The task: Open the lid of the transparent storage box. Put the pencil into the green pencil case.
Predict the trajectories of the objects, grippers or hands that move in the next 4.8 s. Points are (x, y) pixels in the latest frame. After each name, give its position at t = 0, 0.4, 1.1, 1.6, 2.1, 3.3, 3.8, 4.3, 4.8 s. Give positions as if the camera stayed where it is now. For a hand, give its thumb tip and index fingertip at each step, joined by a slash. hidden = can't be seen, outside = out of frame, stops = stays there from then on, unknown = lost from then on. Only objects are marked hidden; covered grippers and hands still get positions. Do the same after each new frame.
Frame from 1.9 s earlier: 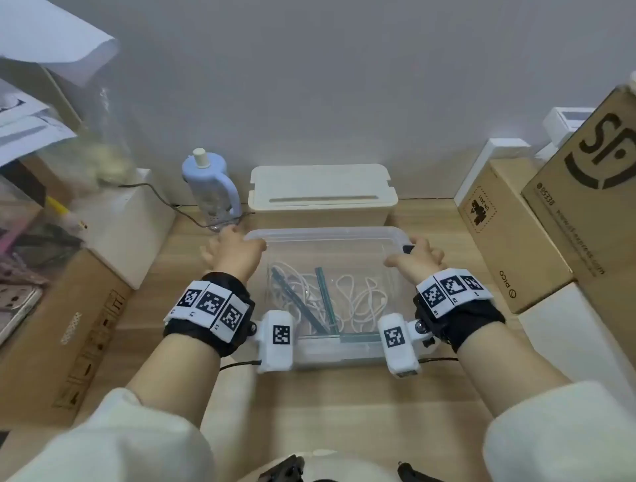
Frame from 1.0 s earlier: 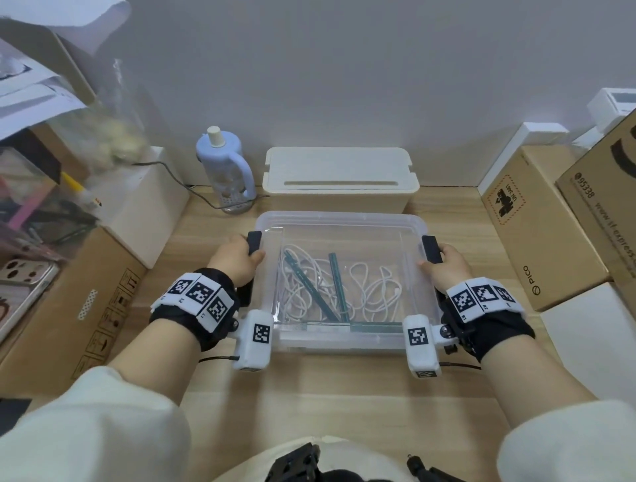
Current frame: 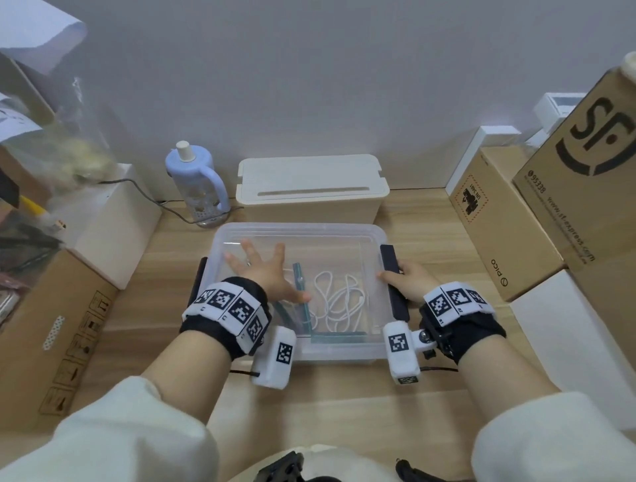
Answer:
transparent storage box lid: (298, 286) (298, 286) (298, 286) (300, 285) (291, 270) (442, 329) stops
green pencil case: (328, 338) (328, 338) (328, 338) (328, 338) (328, 338) (328, 338) (304, 326) (312, 329) (291, 291)
left hand: (308, 296)/(277, 242) (306, 296)/(276, 241) (218, 279)/(207, 267) (194, 280)/(224, 283) (179, 260)/(218, 260) (297, 314)/(294, 330) (293, 307)/(289, 318) (284, 310)/(281, 321) (279, 292)/(275, 304)
right hand: (374, 272)/(376, 273) (396, 276)/(395, 270) (298, 350)/(270, 299) (295, 355)/(271, 306) (301, 329)/(271, 285) (435, 246)/(441, 222) (305, 315)/(303, 314) (312, 328)/(313, 323) (303, 286)/(308, 289)

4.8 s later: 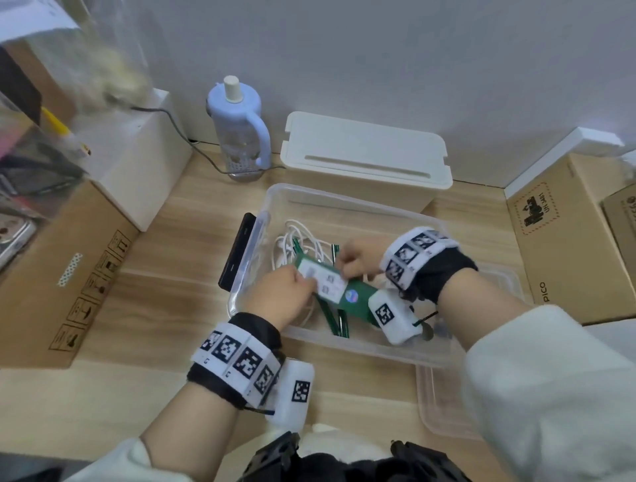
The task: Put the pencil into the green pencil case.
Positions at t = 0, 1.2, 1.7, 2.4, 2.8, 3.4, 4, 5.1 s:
green pencil case: (343, 290) (237, 234) (242, 233) (240, 219) (261, 217) (242, 224) (249, 218) (256, 214)
first pair of green pencils: (320, 298) (312, 263) (406, 239) (298, 262) (282, 253) (258, 245) (269, 249) hidden
second pair of green pencils: (340, 293) (340, 293) (340, 293) (340, 293) (340, 293) (339, 296) (385, 213) (341, 264)
left hand: (315, 276)/(309, 289) (243, 216)/(245, 206) (231, 206)/(246, 204) (259, 210)/(275, 201) (289, 225)/(292, 207) (264, 227)/(263, 207) (277, 225)/(275, 205) (250, 192)/(288, 195)
right hand: (340, 274)/(344, 277) (302, 258)/(314, 255) (377, 237)/(372, 233) (330, 306)/(323, 273) (300, 240)/(319, 242) (342, 278)/(344, 279) (387, 186)/(385, 196) (343, 306)/(330, 248)

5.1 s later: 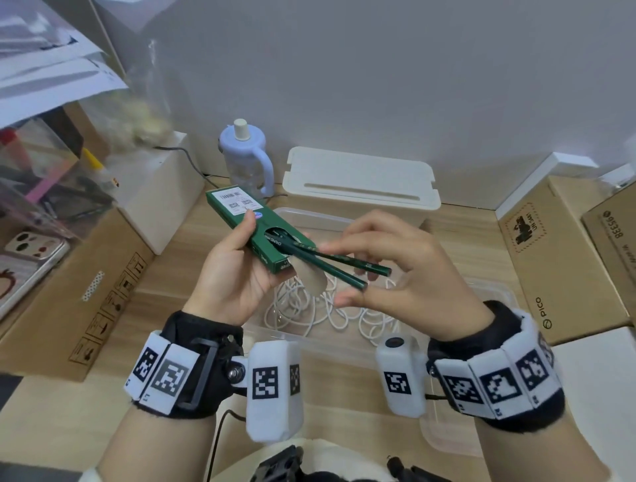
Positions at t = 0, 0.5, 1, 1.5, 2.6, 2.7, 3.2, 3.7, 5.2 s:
green pencil case: (258, 227) (248, 221) (250, 224) (271, 217) (266, 229) (264, 231) (243, 224) (275, 218) (370, 245)
second pair of green pencils: (328, 262) (307, 254) (300, 242) (370, 253) (360, 213) (354, 216) (294, 260) (292, 240) hidden
left hand: (253, 208)/(285, 211) (240, 205)/(267, 200) (247, 206)/(275, 202) (266, 205)/(299, 204) (280, 229)/(293, 221) (270, 219)/(290, 213) (225, 201)/(272, 204) (255, 202)/(294, 202) (372, 262)/(387, 250)
right hand: (329, 296)/(318, 248) (348, 281)/(344, 250) (365, 216)/(362, 190) (303, 258)/(297, 236) (428, 179)/(401, 195) (423, 183)/(396, 197) (309, 301)/(298, 273) (301, 265)/(293, 240) (377, 247)/(381, 221)

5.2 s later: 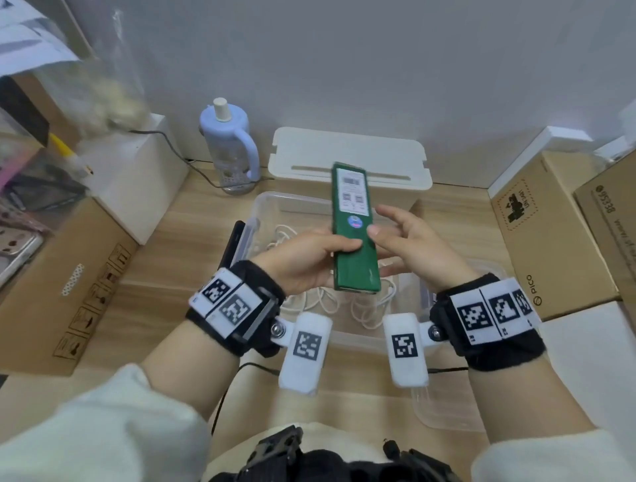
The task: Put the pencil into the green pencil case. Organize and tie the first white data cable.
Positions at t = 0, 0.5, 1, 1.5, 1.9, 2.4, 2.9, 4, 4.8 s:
green pencil case: (354, 228) (426, 234) (396, 251) (381, 295) stops
white data cable: (373, 303) (370, 294) (343, 285) (344, 240) (347, 219) (349, 174) (346, 158) (260, 199) (359, 233)
left hand: (359, 245)/(376, 232) (379, 275)/(372, 275) (342, 265)/(332, 272) (346, 216)/(359, 215) (308, 211)/(314, 196) (381, 235)/(379, 208) (252, 150)/(265, 168) (253, 133)/(270, 147) (383, 245)/(374, 282)
right hand: (365, 230)/(369, 203) (404, 268)/(422, 218) (385, 277)/(373, 264) (353, 269)/(366, 230) (375, 222)/(376, 204) (379, 201)/(369, 137) (426, 177)/(416, 195) (371, 259)/(391, 286) (402, 174)/(417, 174)

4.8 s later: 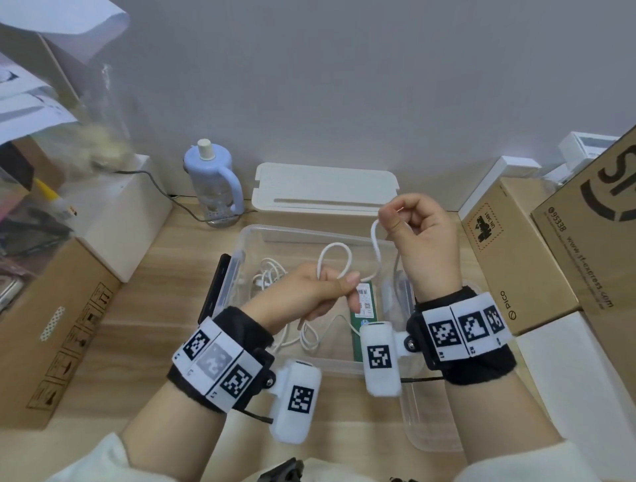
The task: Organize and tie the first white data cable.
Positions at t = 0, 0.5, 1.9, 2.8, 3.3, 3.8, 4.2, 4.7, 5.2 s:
white data cable: (340, 263) (335, 255) (321, 273) (294, 249) (299, 244) (296, 245) (281, 256) (323, 282) (320, 283)
left hand: (363, 273)/(357, 308) (365, 288)/(351, 306) (339, 246)/(359, 271) (307, 226)/(311, 241) (305, 222)/(306, 237) (326, 238)/(313, 234) (294, 211)/(296, 244) (341, 246)/(356, 286) (361, 270)/(345, 290)
right hand: (376, 208)/(388, 208) (343, 238)/(336, 250) (329, 271)/(323, 266) (356, 250)/(345, 266) (306, 289)/(324, 329) (309, 283)/(333, 324) (343, 272)/(343, 271) (332, 256)/(369, 239) (345, 224)/(351, 227)

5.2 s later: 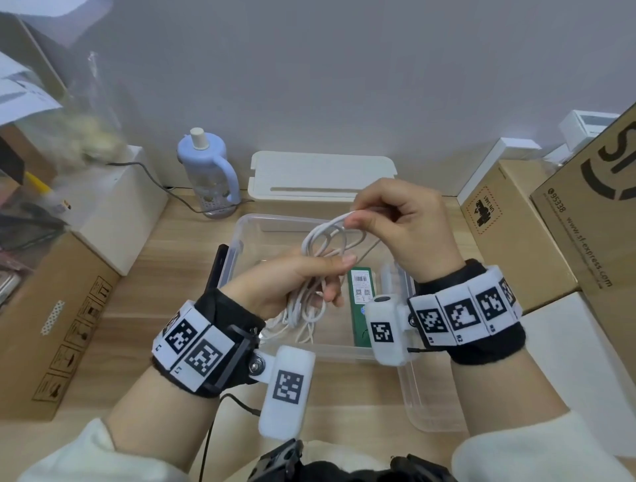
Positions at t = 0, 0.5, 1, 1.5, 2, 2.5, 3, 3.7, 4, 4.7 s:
white data cable: (317, 268) (275, 231) (278, 225) (282, 233) (290, 244) (276, 231) (233, 209) (299, 270) (263, 217) (281, 233)
left hand: (359, 255)/(343, 274) (272, 182)/(295, 232) (287, 190)/(297, 219) (300, 200)/(289, 223) (324, 242)/(316, 262) (293, 199)/(305, 225) (232, 170)/(247, 190) (340, 262)/(336, 287) (278, 190)/(290, 220) (301, 200)/(310, 229)
right hand: (341, 207)/(348, 210) (352, 215)/(350, 238) (294, 256)/(306, 284) (340, 206)/(348, 209) (344, 181)/(349, 193) (313, 214)/(322, 247) (293, 285)/(314, 318) (313, 231)/(337, 217) (329, 226)/(325, 250) (294, 237)/(313, 278)

